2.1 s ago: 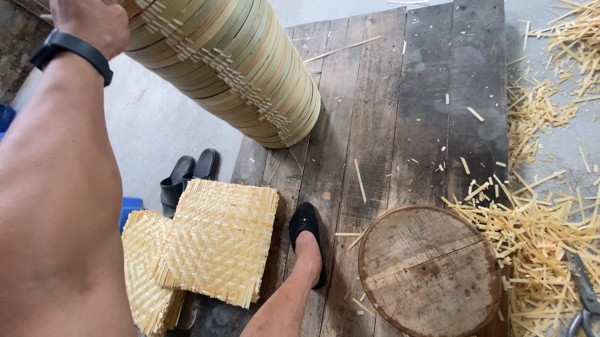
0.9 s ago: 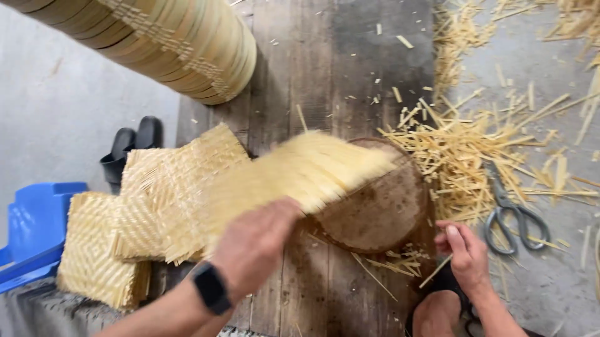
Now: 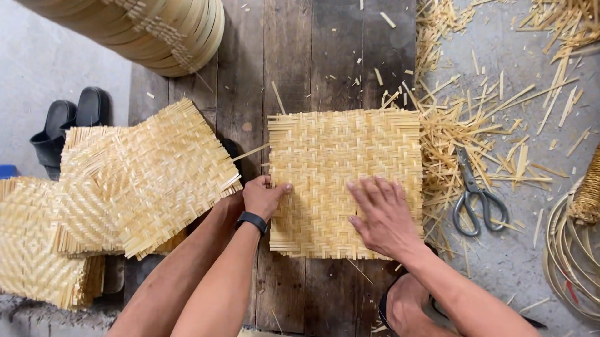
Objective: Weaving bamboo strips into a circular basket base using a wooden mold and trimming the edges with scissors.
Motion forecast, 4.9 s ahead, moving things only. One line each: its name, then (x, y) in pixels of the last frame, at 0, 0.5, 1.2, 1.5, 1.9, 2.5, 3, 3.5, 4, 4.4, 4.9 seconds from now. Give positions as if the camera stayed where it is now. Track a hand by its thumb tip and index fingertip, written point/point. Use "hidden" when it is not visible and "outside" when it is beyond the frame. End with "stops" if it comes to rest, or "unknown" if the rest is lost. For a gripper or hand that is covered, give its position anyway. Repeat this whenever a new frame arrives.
square woven bamboo mat: (344, 183) (378, 184) (330, 174) (312, 159) (310, 154) (343, 170) stops
thin bamboo hoop: hidden hidden outside outside outside outside outside (374, 327) (392, 263) (408, 294) (368, 240)
left hand: (290, 187)/(278, 187) (336, 220)/(334, 223) (286, 178)/(274, 180) (272, 166)/(258, 168) (272, 161)/(257, 163) (340, 159)/(317, 127) (332, 225)/(338, 263) (306, 211)/(315, 256) (297, 212)/(327, 230) (314, 206)/(311, 237) (277, 171)/(276, 196)
right hand: (356, 214)/(363, 181) (347, 216)/(347, 189) outside outside outside outside (362, 258)/(391, 241) (328, 250)/(344, 244) (427, 187)/(446, 194) (408, 198)/(459, 215) (485, 177)/(484, 215)

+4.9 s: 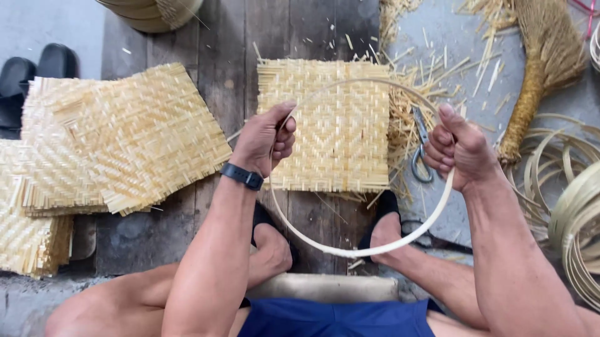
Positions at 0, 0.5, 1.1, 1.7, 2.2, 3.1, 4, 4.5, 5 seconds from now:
square woven bamboo mat: (323, 125) (323, 125) (323, 125) (323, 125) (323, 125) (323, 125) (330, 114) (323, 129) (313, 145)
thin bamboo hoop: (362, 167) (360, 151) (362, 173) (342, 131) (320, 130) (321, 140) (330, 132) (322, 139) (311, 151)
left hand: (283, 107)/(282, 130) (272, 124)/(284, 143) (280, 132)/(282, 154) (257, 126)/(268, 144) (267, 128)/(259, 122) (268, 141)/(262, 142) (323, 83)/(321, 83) (319, 71)/(312, 87) (315, 86)/(305, 100)
right hand: (448, 112)/(445, 141) (454, 110)/(447, 139) (444, 111)/(446, 139) (435, 122)/(420, 133) (373, 136)/(378, 119) (374, 142)/(381, 138) (298, 177)/(303, 145) (332, 82)/(331, 84) (349, 99)/(345, 119)

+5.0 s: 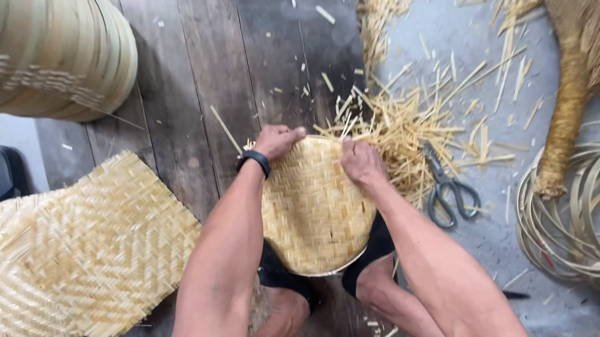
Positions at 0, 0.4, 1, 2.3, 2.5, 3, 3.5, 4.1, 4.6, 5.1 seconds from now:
square woven bamboo mat: (314, 204) (319, 203) (307, 177) (311, 188) (315, 191) (324, 196) (324, 202) (323, 210) (314, 204) (318, 209)
thin bamboo hoop: (315, 206) (319, 203) (307, 177) (310, 199) (316, 198) (326, 202) (326, 208) (325, 215) (316, 208) (320, 213)
round wooden mold: hidden hidden hidden (311, 198) (319, 197) (331, 203) (331, 209) (330, 214) (321, 207) (325, 212)
gray-handled scissors: (445, 185) (445, 185) (445, 185) (456, 132) (451, 202) (393, 190) (403, 177) (381, 172) (369, 165) (369, 164)
left hand: (305, 128)/(295, 146) (270, 142)/(264, 158) (222, 194)/(218, 191) (324, 250)/(324, 240) (325, 269)/(328, 258) (366, 223)/(298, 179) (360, 231)/(311, 176) (342, 254)/(328, 185) (362, 214)/(305, 195) (359, 235)/(335, 192)
right hand: (352, 137)/(351, 159) (359, 135)/(359, 162) (522, 199)/(526, 192) (445, 152)/(459, 162) (436, 210)/(454, 214) (403, 207)/(420, 199) (417, 176)/(424, 173) (395, 175)/(407, 161) (381, 174)/(398, 162) (384, 174)/(397, 163)

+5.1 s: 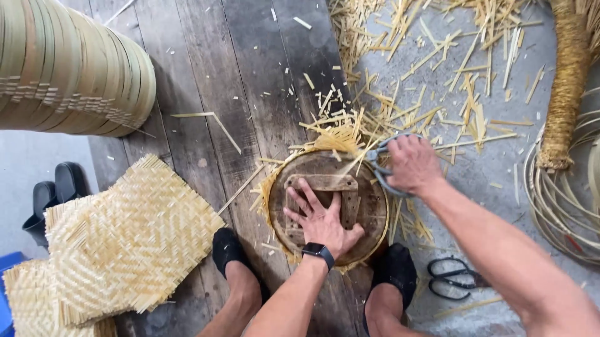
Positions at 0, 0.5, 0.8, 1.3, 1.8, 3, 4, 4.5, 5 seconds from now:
square woven bamboo mat: (325, 204) (328, 208) (330, 214) (327, 216) (326, 220) hidden hidden hidden hidden
thin bamboo hoop: (327, 208) (329, 211) (331, 216) (329, 218) (328, 222) (315, 214) (317, 206) (318, 212) (319, 215)
round wooden mold: (327, 206) (329, 210) (331, 215) (329, 217) (328, 221) (315, 214) (317, 206) (318, 212) (319, 215)
gray-handled scissors: (375, 157) (385, 162) (393, 168) (391, 174) (382, 176) (396, 173) (391, 166) (388, 162) (389, 171)
left hand: (361, 227)/(337, 187) (352, 245)/(345, 198) (346, 254)/(352, 208) (371, 207)/(308, 186) (368, 231)/(326, 183) (346, 254)/(341, 202) (348, 251)/(331, 203) (338, 265)/(336, 214) (331, 264)/(339, 229)
right hand: (389, 165)/(403, 154) (402, 160)/(412, 152) (406, 168)/(425, 156) (399, 184)/(418, 163) (393, 176)/(408, 166) (407, 183)/(416, 173) (409, 175)/(413, 170) (402, 173)/(410, 168) (409, 181)/(419, 177)

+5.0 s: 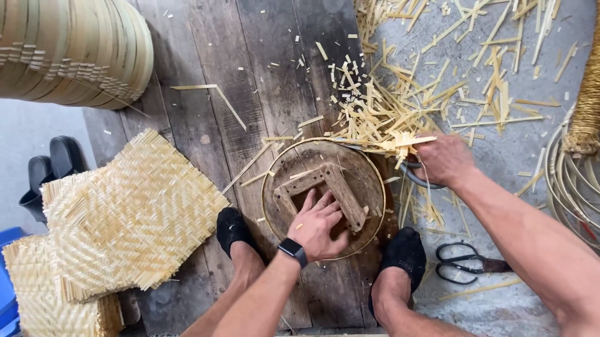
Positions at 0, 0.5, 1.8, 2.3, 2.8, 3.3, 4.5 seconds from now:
thin bamboo hoop: (323, 198) (318, 204) (326, 207) (328, 211) (325, 208) (331, 205) (343, 188)
round wooden mold: (323, 198) (318, 205) (326, 207) (329, 216) (323, 210) (329, 207) (344, 186)
gray-handled scissors: (398, 154) (390, 156) (451, 131) (469, 135) stops
left hand: (335, 248)/(344, 213) (351, 207)/(315, 166) (347, 227)/(350, 186) (345, 154)/(336, 152) (280, 172)/(278, 170) (270, 194)/(264, 197) (321, 249)/(318, 248)
right hand: (418, 165)/(430, 160) (412, 159)/(420, 159) (444, 160)/(476, 146) (381, 192)/(386, 190) (381, 213)/(387, 207) (384, 216)/(390, 209) (395, 228)/(397, 225)

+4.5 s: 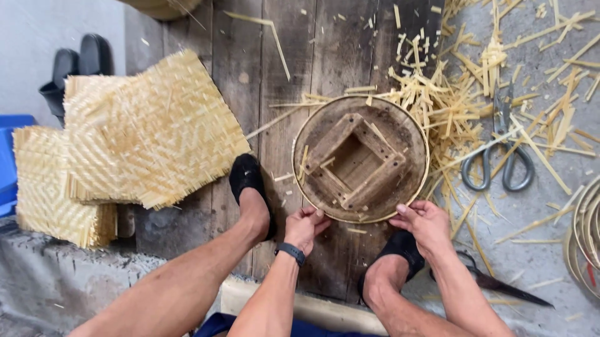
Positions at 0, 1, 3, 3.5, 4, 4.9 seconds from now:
thin bamboo hoop: (361, 159) (400, 141) hidden hidden hidden hidden
round wooden mold: (358, 160) (400, 158) (389, 154) (389, 154) (389, 154) hidden
tall stack of round bamboo trays: (164, 8) (164, 8) hidden outside outside outside
left hand: (322, 212)/(318, 211) (367, 187)/(347, 143) unknown
right hand: (402, 208)/(404, 207) (444, 155)/(404, 136) unknown

